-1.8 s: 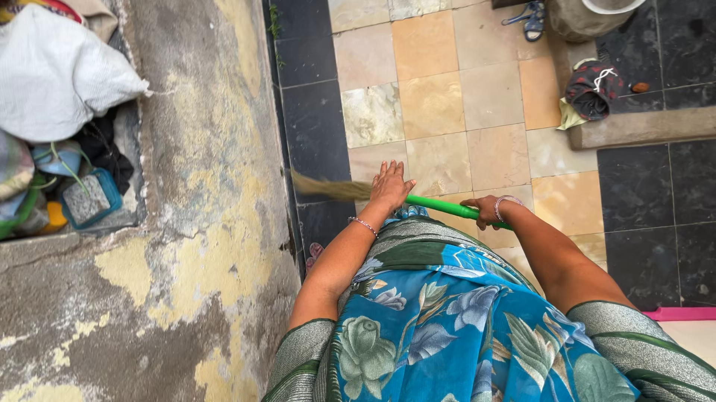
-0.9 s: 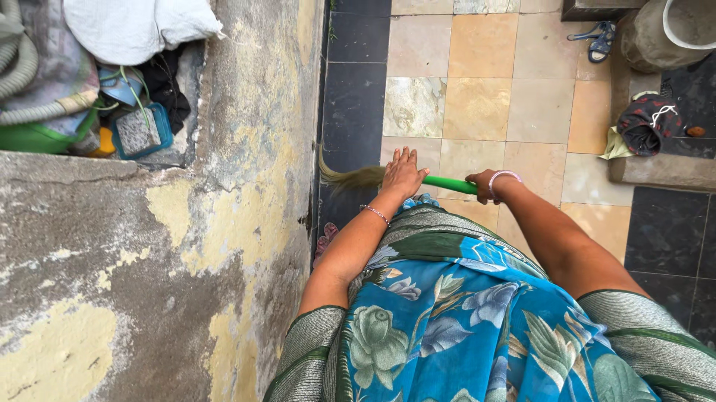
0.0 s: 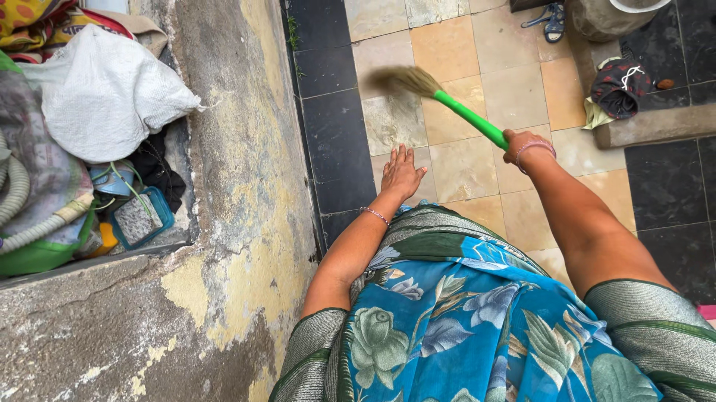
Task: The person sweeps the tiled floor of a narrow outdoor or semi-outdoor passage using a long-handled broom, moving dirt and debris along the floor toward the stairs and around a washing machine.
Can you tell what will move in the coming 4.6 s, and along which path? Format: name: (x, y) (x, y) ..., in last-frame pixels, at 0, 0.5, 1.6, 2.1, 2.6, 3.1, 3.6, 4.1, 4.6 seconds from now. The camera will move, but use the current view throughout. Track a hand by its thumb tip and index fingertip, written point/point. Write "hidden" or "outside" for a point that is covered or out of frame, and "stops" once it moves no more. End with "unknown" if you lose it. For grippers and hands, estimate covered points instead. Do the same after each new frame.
grass broom with green handle: (440, 96) (437, 128) (470, 13) (442, 63) outside outside outside outside outside
left hand: (426, 169)/(409, 149) (425, 156)/(408, 136) (459, 88)/(443, 69) (427, 67)/(415, 49) (412, 54)/(399, 36) (413, 23)/(396, 8) (421, 2)/outside outside outside
right hand: (509, 160)/(509, 141) (455, 173)/(461, 175) (490, 100)/(501, 83) (450, 115)/(455, 117) (466, 61)/(483, 49) (471, 38)/(477, 31) outside outside outside

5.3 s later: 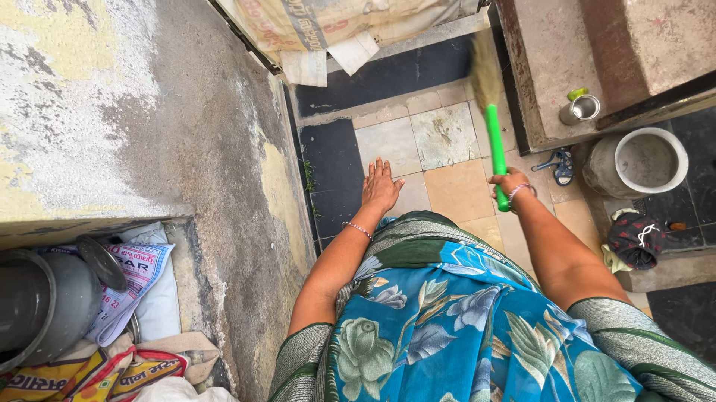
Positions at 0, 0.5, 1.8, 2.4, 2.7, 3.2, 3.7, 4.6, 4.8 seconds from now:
grass broom with green handle: (491, 111) (422, 110) (407, 109) (374, 74) (386, 58) (413, 60) (472, 52) (489, 104) (502, 119)
left hand: (403, 180)/(385, 161) (404, 145)/(385, 131) (406, 102)/(386, 93) (386, 83)/(370, 75) (390, 74)/(376, 64) (406, 70)/(395, 57) (429, 80)/(421, 65) (470, 108)/(465, 88) (489, 132)/(488, 111)
right hand: (486, 177)/(494, 169) (448, 159)/(452, 152) (497, 131)/(480, 114) (445, 106)/(438, 92) (446, 112)/(444, 95) (464, 123)/(467, 108) (497, 133)/(507, 117) (483, 172)/(494, 166) (489, 200)/(502, 192)

